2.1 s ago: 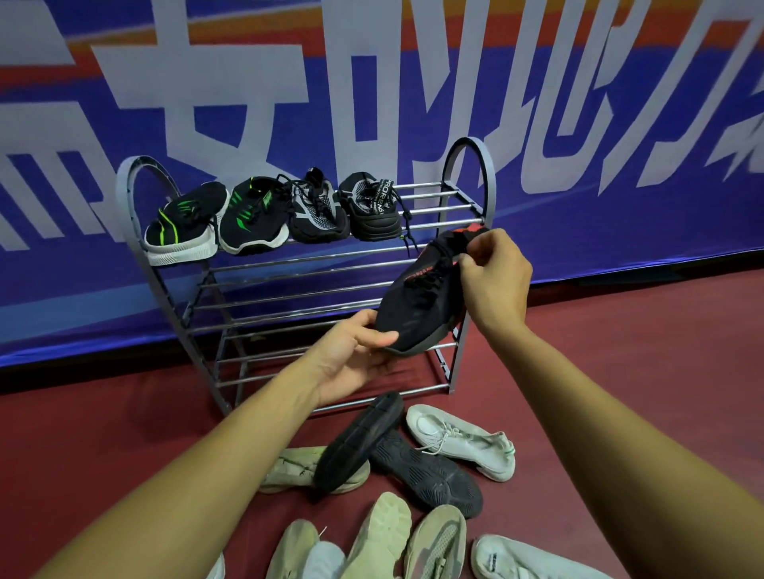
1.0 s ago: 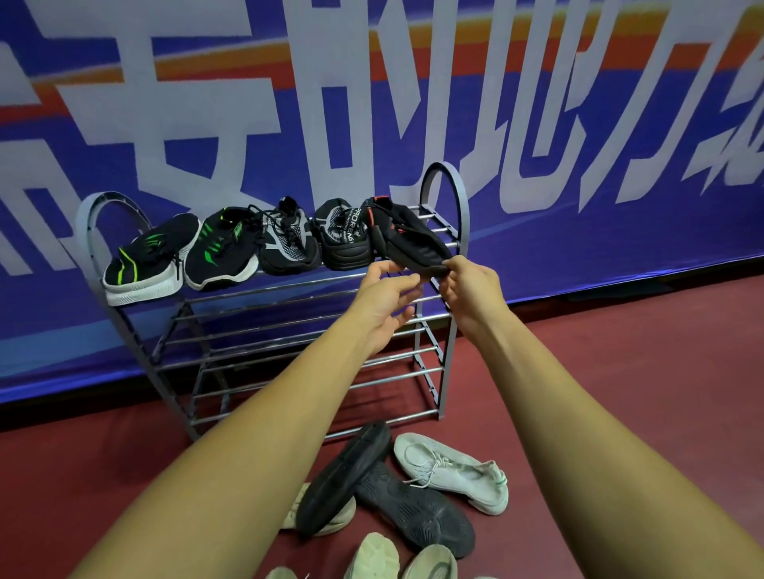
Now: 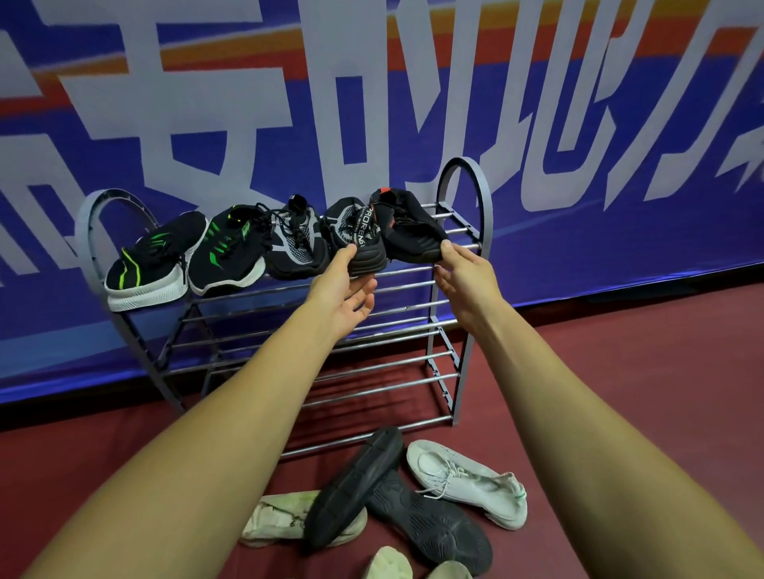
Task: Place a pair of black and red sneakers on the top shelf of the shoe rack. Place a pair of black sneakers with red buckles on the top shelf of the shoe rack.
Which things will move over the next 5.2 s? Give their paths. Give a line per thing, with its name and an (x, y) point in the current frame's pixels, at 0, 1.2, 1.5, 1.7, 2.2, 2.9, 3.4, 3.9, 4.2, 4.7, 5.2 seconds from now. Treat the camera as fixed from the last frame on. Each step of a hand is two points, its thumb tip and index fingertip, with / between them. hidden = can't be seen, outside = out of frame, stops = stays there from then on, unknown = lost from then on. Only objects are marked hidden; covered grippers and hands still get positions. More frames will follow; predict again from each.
black sneaker with red buckle: (431, 523) (431, 523) (431, 523) (431, 523) (431, 523) (431, 523) (435, 518) (411, 514) (404, 538) (396, 515) (372, 444)
black sneaker with orange logos: (353, 487) (353, 487) (353, 487) (353, 487) (353, 487) (359, 476) (361, 481) (347, 465) stops
left hand: (362, 249)/(368, 264) (337, 351)/(339, 365) (332, 400)/(331, 411) (335, 430)/(333, 441) (348, 483)/(339, 493) (345, 509)/(338, 505) (344, 508)/(337, 506) (370, 516)/(363, 519) (375, 524)/(369, 517) (374, 507)/(363, 491) (342, 441)/(329, 414)
right hand: (441, 248)/(438, 249) (365, 355)/(371, 361) (349, 415)/(363, 422) (351, 447)/(367, 456) (362, 513)/(388, 504) (402, 521)/(403, 490) (410, 536)/(421, 495) (412, 545)/(425, 505) (389, 507)/(388, 492) (385, 485)/(392, 492) (356, 405)/(374, 419)

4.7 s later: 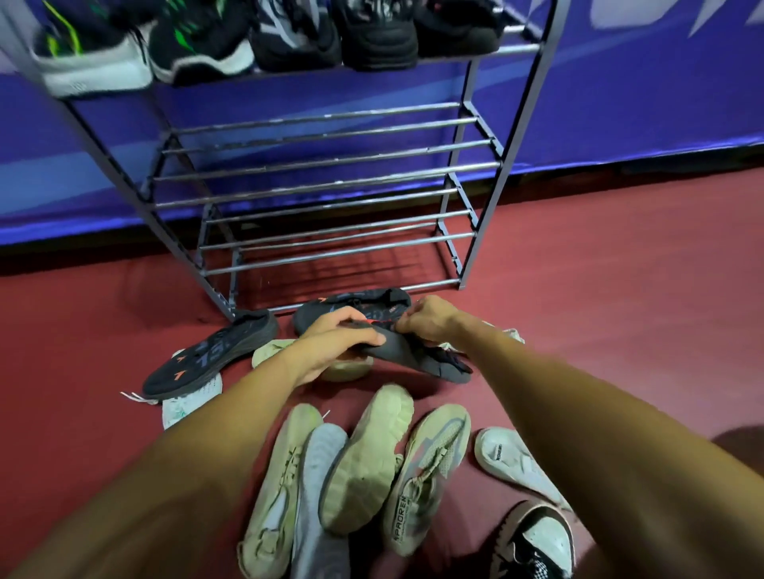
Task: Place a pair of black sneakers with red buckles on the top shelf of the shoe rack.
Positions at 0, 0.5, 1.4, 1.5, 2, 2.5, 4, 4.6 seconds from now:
black sneaker with red buckle: (408, 350) (393, 271) (392, 47) outside outside outside outside outside
left hand: (386, 343)/(375, 329) (359, 268)/(343, 242) (328, 54)/(297, 23) (325, 15)/outside outside outside (479, 47)/(480, 57) (475, 44)/(471, 73)
right hand: (395, 328)/(403, 333) (372, 240)/(392, 256) (483, 39)/(484, 80) outside/(504, 38) outside outside outside/(547, 26) outside/(525, 45)

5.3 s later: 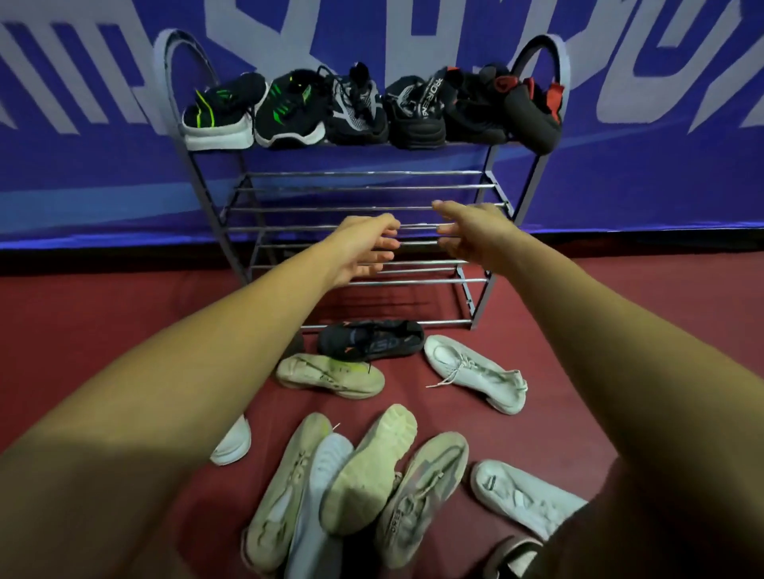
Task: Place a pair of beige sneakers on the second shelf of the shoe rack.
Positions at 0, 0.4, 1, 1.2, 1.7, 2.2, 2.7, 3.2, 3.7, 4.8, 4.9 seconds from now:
beige sneaker with green stripe: (331, 376) (331, 376) (331, 376) (331, 376) (331, 376) (330, 373) (314, 369) (320, 317) (301, 247) (301, 186) (300, 187)
beige sneaker with green stripe: (284, 492) (284, 492) (284, 492) (284, 492) (284, 492) (292, 484) (288, 482) (285, 423) (289, 360) (288, 335) (287, 335)
left hand: (400, 224)/(399, 235) (354, 292)/(353, 302) (314, 358)/(314, 366) (302, 379)/(298, 386) (314, 413)/(308, 418) (313, 420)/(311, 413) (313, 413)/(309, 412) (306, 360)/(305, 364) (301, 285)/(298, 290) (301, 267)/(305, 272) (300, 267)/(304, 272)
right hand: (431, 203)/(439, 216) (370, 289)/(386, 299) (349, 372)/(365, 378) (340, 380)/(358, 382) (350, 390)/(374, 385) (365, 385)/(383, 382) (349, 379)/(347, 383) (372, 322)/(359, 324) (370, 269)/(361, 258) (316, 227)/(317, 227) (319, 228)/(320, 234)

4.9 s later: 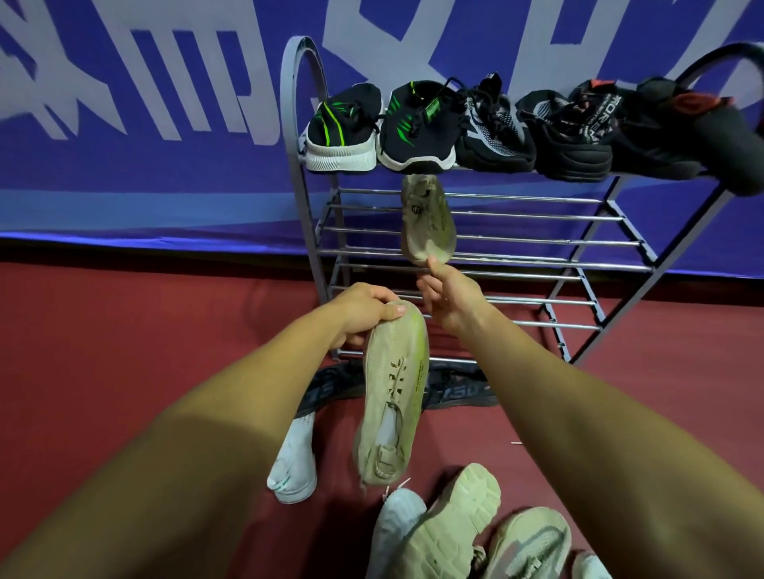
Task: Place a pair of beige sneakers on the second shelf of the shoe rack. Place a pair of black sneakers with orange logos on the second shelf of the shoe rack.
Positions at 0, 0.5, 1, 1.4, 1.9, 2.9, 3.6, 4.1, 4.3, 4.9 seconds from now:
beige sneaker with green stripe: (427, 220) (439, 221) (439, 221) (439, 221) (439, 221) (427, 218) (405, 222) stops
beige sneaker with green stripe: (394, 392) (413, 382) (416, 318) (383, 280) (366, 251) (356, 223) (353, 219) (354, 227) stops
left hand: (405, 306)/(408, 312) (403, 289)/(410, 292) (412, 318)/(404, 324) (378, 305)/(381, 300) (378, 254)/(378, 268) (349, 251)/(350, 259) (349, 242)/(346, 255) (379, 287)/(374, 299) (398, 318)/(391, 329) (403, 379)/(394, 388)
right hand: (425, 261)/(422, 266) (431, 363)/(430, 363) (440, 308)/(425, 309) (409, 280)/(400, 296) (390, 285)/(386, 289) (414, 242)/(390, 270) (402, 259)/(397, 264) (414, 287)/(416, 296) (419, 331)/(425, 348) (428, 395)/(433, 411)

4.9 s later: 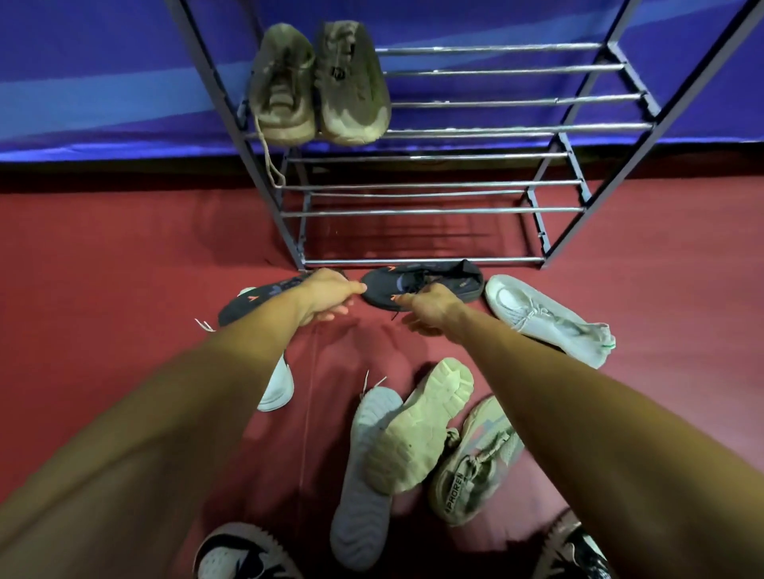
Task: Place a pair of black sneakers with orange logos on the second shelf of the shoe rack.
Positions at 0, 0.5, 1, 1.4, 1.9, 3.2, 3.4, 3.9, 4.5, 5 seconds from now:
black sneaker with orange logos: (421, 283) (421, 283) (421, 284) (424, 286) (431, 256) (433, 107) (436, 89) (432, 82) (430, 75) (429, 85)
left hand: (367, 282)/(358, 291) (382, 294)/(376, 303) (374, 287)/(366, 293) (383, 291)/(377, 291) (371, 258)/(374, 253) (431, 183)/(420, 177) (438, 163)/(433, 160) (433, 143)/(418, 143) (430, 116)/(408, 124) (422, 136)/(419, 150)
right hand: (395, 296)/(402, 312) (396, 298)/(401, 310) (410, 297)/(407, 312) (424, 304)/(420, 307) (438, 265)/(432, 280) (444, 161)/(448, 169) (448, 146)/(450, 136) (456, 134)/(457, 123) (438, 121)/(453, 123) (435, 147)/(443, 148)

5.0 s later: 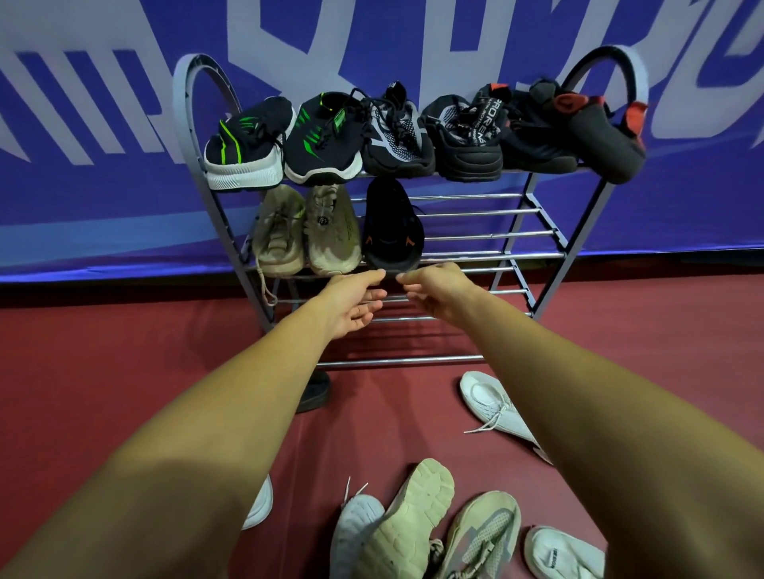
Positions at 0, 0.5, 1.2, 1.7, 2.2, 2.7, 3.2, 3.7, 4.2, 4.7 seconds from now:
black sneaker with orange logos: (313, 392) (313, 392) (313, 392) (313, 392) (259, 396) (256, 396) (286, 392) (367, 380) (422, 337) (433, 301)
left hand: (385, 271)/(384, 280) (356, 310)/(354, 322) (297, 382)/(290, 393) (275, 419)/(272, 415) (269, 424)/(267, 398) (272, 411)/(279, 400) (286, 388)/(302, 375) (333, 349)/(347, 341) (363, 298)/(361, 287) (389, 272)/(385, 242)
right hand: (396, 278)/(403, 277) (372, 317)/(381, 323) (307, 391)/(316, 389) (303, 415)/(308, 402) (301, 420)/(311, 407) (300, 419)/(313, 405) (343, 396)/(346, 393) (409, 349)/(422, 363) (452, 288)/(439, 329) (485, 294)/(500, 308)

